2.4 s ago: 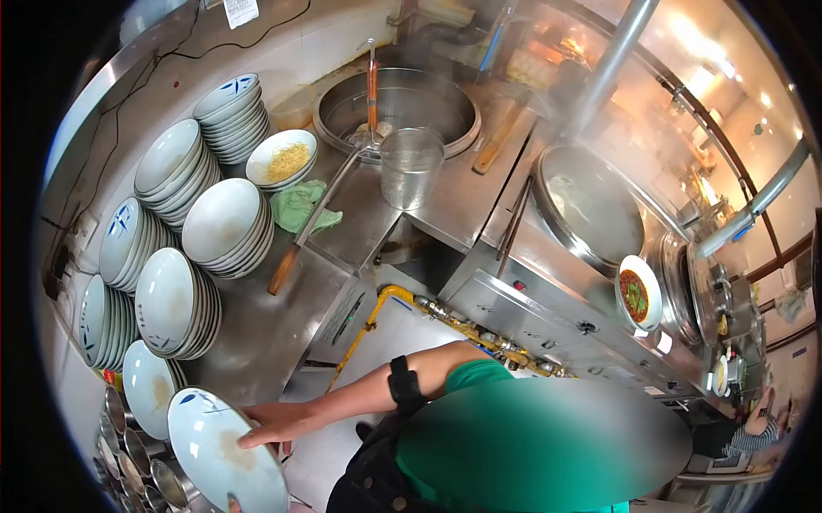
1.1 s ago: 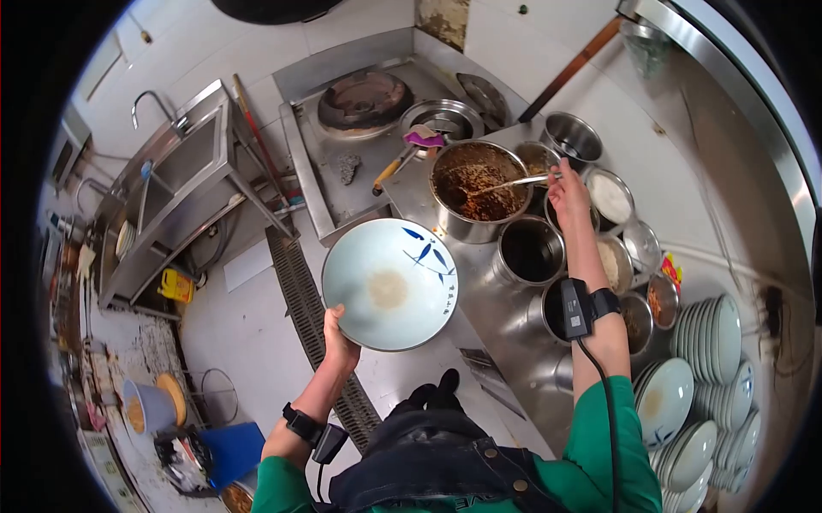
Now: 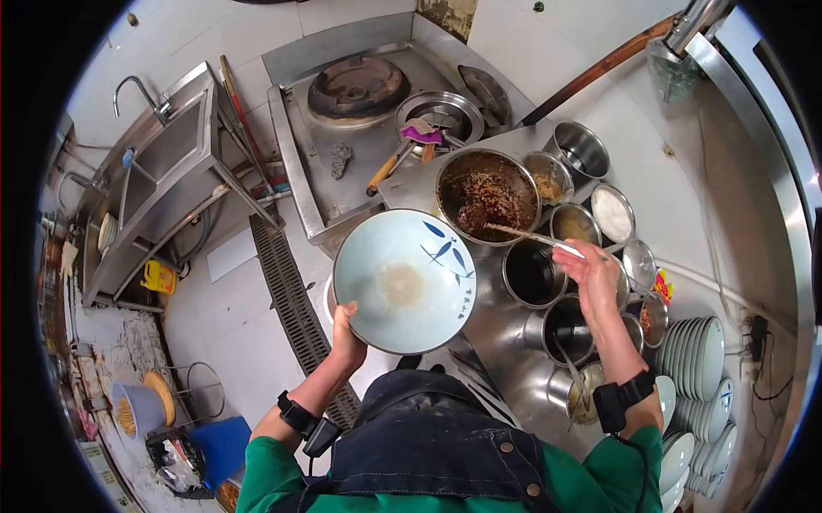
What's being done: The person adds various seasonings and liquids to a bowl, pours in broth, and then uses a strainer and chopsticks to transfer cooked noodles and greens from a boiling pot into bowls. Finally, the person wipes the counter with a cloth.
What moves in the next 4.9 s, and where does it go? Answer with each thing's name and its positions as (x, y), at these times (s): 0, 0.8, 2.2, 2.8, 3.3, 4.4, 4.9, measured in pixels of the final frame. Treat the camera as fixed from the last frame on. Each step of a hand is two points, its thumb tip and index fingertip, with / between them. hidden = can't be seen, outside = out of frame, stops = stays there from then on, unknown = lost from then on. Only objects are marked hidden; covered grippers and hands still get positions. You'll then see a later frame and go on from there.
pale blue bowl with leaf pattern: (403, 281) (402, 281) (498, 288) (524, 275) (553, 261) (580, 262) (553, 265)
steel chili sauce ladle: (527, 235) (500, 234) (535, 185) stops
small steel seasoning spoon: hidden (647, 282) (607, 245) (641, 252) hidden (676, 278) hidden
left hand: (352, 300)/(367, 290) (343, 301)/(360, 290) (445, 298)/(452, 284) (474, 274)/(476, 263) (515, 259)/(512, 255) (549, 253)/(546, 248) (513, 263)/(516, 253)
right hand: (580, 242)/(567, 243) (570, 256)/(544, 253) (604, 260)/(601, 267) (652, 281)/(643, 278) (616, 238)/(612, 242) (679, 309)/(671, 309) (622, 318)/(619, 320)

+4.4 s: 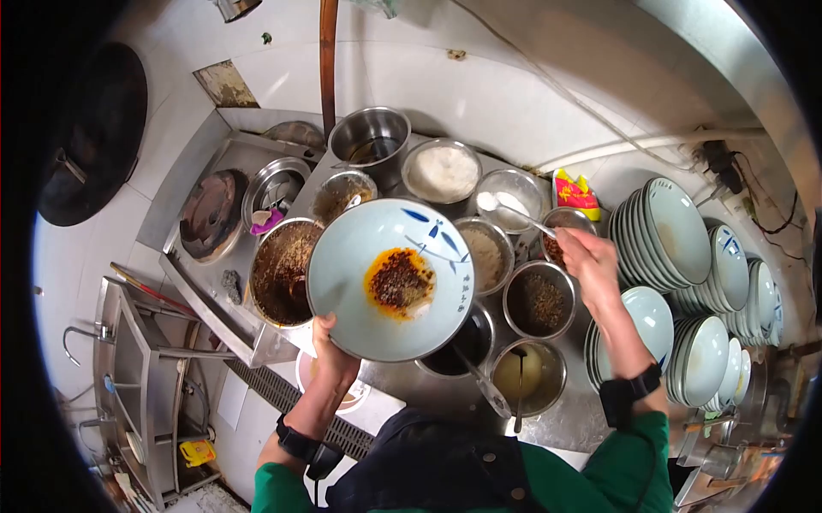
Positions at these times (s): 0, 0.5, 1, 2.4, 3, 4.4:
pale blue bowl with leaf pattern: (390, 280) (362, 306) (396, 305) (423, 329) (420, 371) (444, 442)
small dark lard spoon: (520, 385) (520, 385) (520, 385) (520, 385) hidden (540, 412)
left hand: (331, 312)/(347, 293) (303, 348)/(318, 324) (333, 343)/(349, 320) (356, 372)/(369, 344) (348, 405)/(365, 377) (394, 465)/(407, 442)
right hand: (563, 236)/(555, 241) (506, 284)/(506, 288) (531, 285)/(529, 284) (536, 318)/(535, 308) (492, 421)/(470, 393) (567, 441)/(567, 433)

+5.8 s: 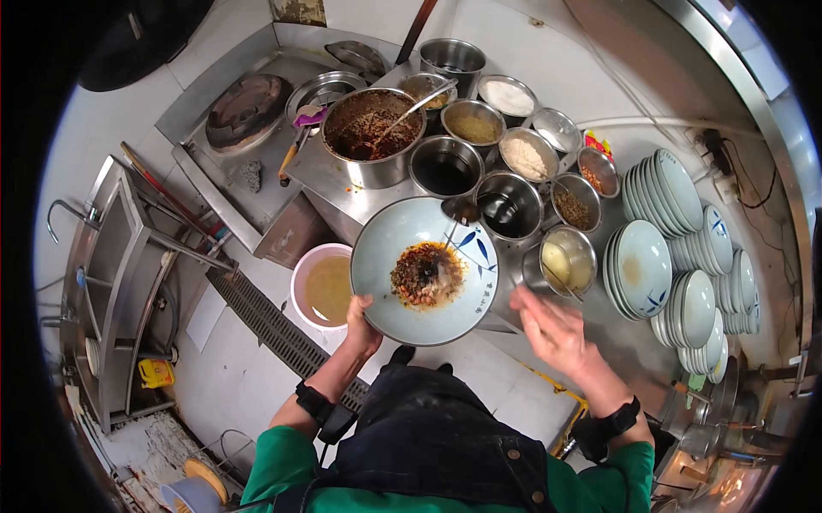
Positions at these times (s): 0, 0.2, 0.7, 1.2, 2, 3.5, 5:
pale blue bowl with leaf pattern: (424, 271) (411, 268) (387, 253) (387, 251) (599, 329) (723, 402) (729, 381)
steel soy sauce ladle: (488, 249) (487, 190) (487, 187) (487, 198) hidden hidden hidden
perforated steel basket with wooden handle: hidden hidden hidden hidden (720, 441) (732, 476) hidden
left hand: (368, 295)/(380, 281) (357, 296)/(367, 279) (336, 284)/(349, 269) (330, 281)/(342, 267) (579, 330)/(580, 319) (732, 394)/(728, 391) (734, 378)/(730, 381)
right hand: (527, 309)/(523, 285) (510, 234)/(508, 214) (524, 195)/(515, 190) (532, 206)/(519, 202) (690, 408)/(686, 405) (750, 475)/(749, 476) (677, 425)/(671, 417)

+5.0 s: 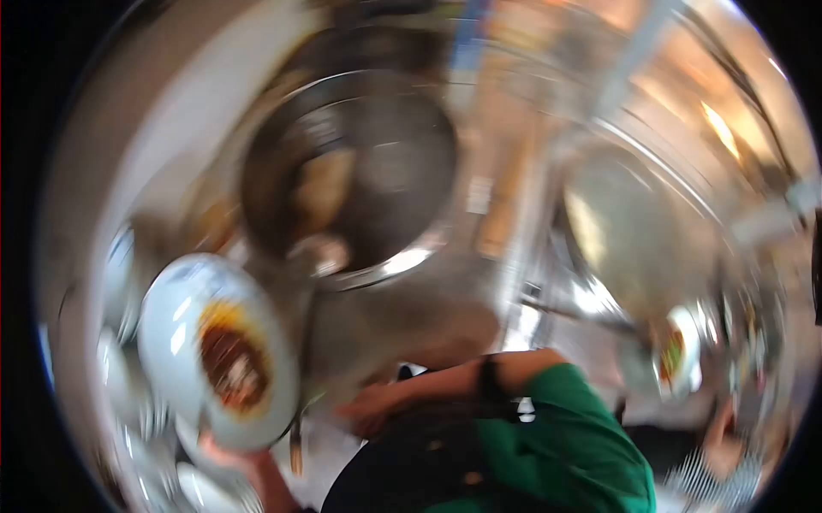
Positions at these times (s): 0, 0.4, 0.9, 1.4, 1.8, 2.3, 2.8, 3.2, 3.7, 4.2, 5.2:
pale blue bowl with leaf pattern: (218, 351) (218, 365) (230, 373) (256, 332) (256, 310) (263, 286) (272, 249) (277, 250) (291, 252) (441, 309) (726, 374)
long broth ladle with wooden handle: (306, 346) (299, 335) (366, 272) (392, 202) (386, 217) (407, 197) (401, 237) (394, 259) (427, 278) (420, 364) (388, 353)
left hand: (204, 431)/(215, 390) (184, 419)/(192, 394) (206, 434)/(211, 398) (237, 390)/(242, 361) (232, 363)/(238, 339) (237, 330)/(250, 311) (248, 283)/(257, 279) (251, 283)/(259, 277) (239, 295)/(254, 273) (337, 332)/(351, 311) (721, 367)/(716, 354)
right hand: (355, 421)/(346, 425) (279, 416)/(290, 422) (372, 335)/(385, 329) (397, 222)/(404, 216) (382, 221)/(382, 227) (444, 218)/(428, 212) (478, 332)/(445, 278) (475, 376)/(447, 306) (461, 358)/(461, 299) (451, 407)/(455, 375) (707, 386)/(709, 381)

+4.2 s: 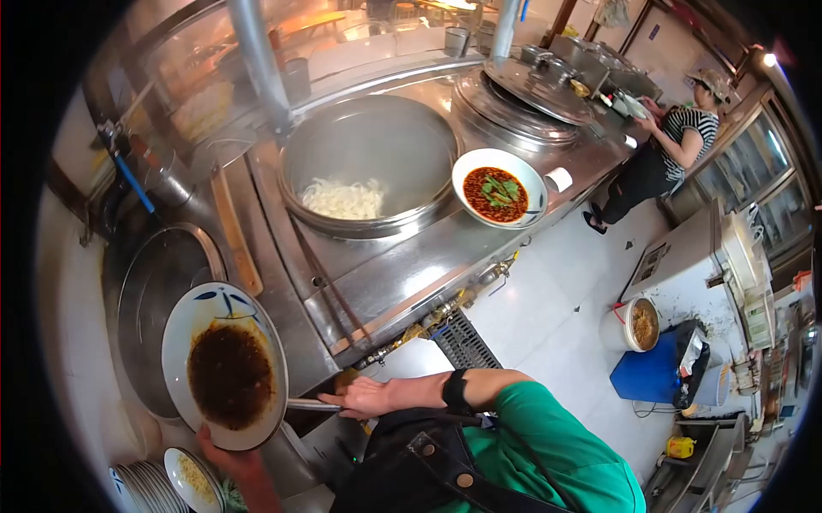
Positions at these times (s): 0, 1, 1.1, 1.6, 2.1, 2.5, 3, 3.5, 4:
pale blue bowl with leaf pattern: (225, 367) (552, 156) (555, 151) (578, 153) (576, 165) stops
long broth ladle with wooden handle: (306, 404) (269, 421) stops
white paper order slip: (559, 180) (559, 180) (559, 180) (577, 167) hidden hidden hidden hidden hidden
white paper order slip: hidden hidden hidden hidden (539, 195) (539, 195) (554, 188) (559, 180) hidden
long dark chopsticks: (327, 285) (327, 285) (327, 285) (327, 285) (327, 285) (327, 285) (327, 285) (327, 285) (306, 256)
left hand: (205, 425)/(208, 408) (526, 159)/(518, 156) (531, 153)/(521, 152) (563, 156)/(552, 159) (566, 176)/(561, 180) (571, 168)/(564, 169) (534, 210)/(531, 211) (492, 260)/(491, 251) (344, 302)/(317, 291)
right hand: (343, 415)/(320, 392) (584, 177)/(584, 172) (578, 176)/(578, 169) (585, 167)/(583, 163) (595, 159)/(592, 157) (599, 156)/(594, 154) (603, 134)/(598, 130) (555, 142)/(548, 138) (395, 1)/outside

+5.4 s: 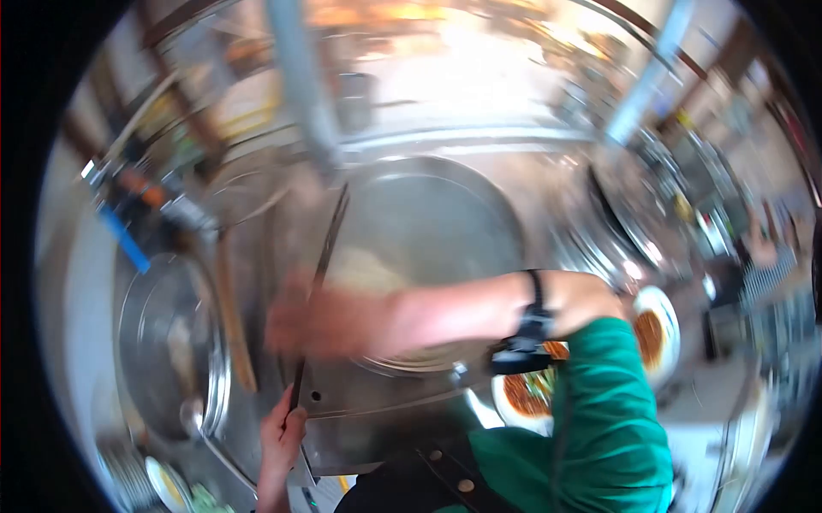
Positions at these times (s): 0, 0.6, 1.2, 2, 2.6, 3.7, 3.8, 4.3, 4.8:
bowl of red soup with greens: (529, 389) (545, 381) (575, 376) (603, 370) stops
long dark chopsticks: (317, 292) (685, 355) (654, 398) (679, 403) (590, 410) (463, 304) (494, 310) (455, 307) (495, 313)
mesh skimmer with flat wooden handle: (231, 289) (231, 289) (231, 289) (231, 289) (222, 275) (354, 305) (346, 313) (364, 304) (361, 305)
left hand: (296, 416)/(299, 401) (488, 386)/(488, 377) (541, 383)/(538, 370) (315, 350)/(304, 342) (242, 334)/(216, 311) (334, 341)/(340, 342) (325, 357)/(334, 358) (347, 343)/(353, 344) (349, 349)/(359, 350)
right hand: (317, 325)/(277, 310) (674, 373)/(675, 375) (667, 373)/(664, 375) (759, 385)/(761, 363) (614, 412)/(614, 405) (470, 308)/(469, 298) (507, 315)/(506, 306) (463, 301)/(462, 295) (496, 316)/(495, 311)

